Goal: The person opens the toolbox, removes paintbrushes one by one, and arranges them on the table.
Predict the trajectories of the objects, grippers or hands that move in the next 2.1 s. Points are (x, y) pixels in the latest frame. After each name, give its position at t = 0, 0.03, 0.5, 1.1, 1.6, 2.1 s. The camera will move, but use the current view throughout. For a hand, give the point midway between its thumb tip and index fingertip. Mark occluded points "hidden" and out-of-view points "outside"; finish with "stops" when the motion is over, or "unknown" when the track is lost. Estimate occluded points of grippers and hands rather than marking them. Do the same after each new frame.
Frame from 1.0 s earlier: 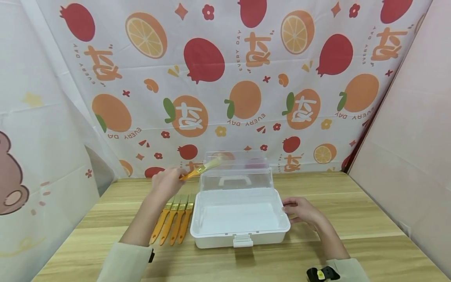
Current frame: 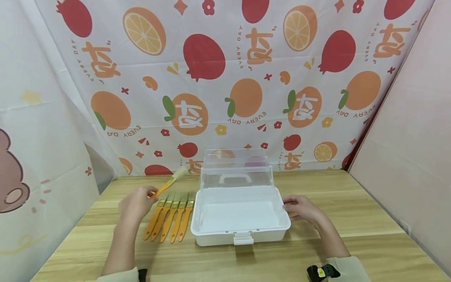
orange-handled paintbrush: (163, 188) (163, 188) (152, 191) (147, 198) (145, 202) hidden
left hand: (144, 197) (143, 198) (134, 201) (128, 208) (126, 212) unknown

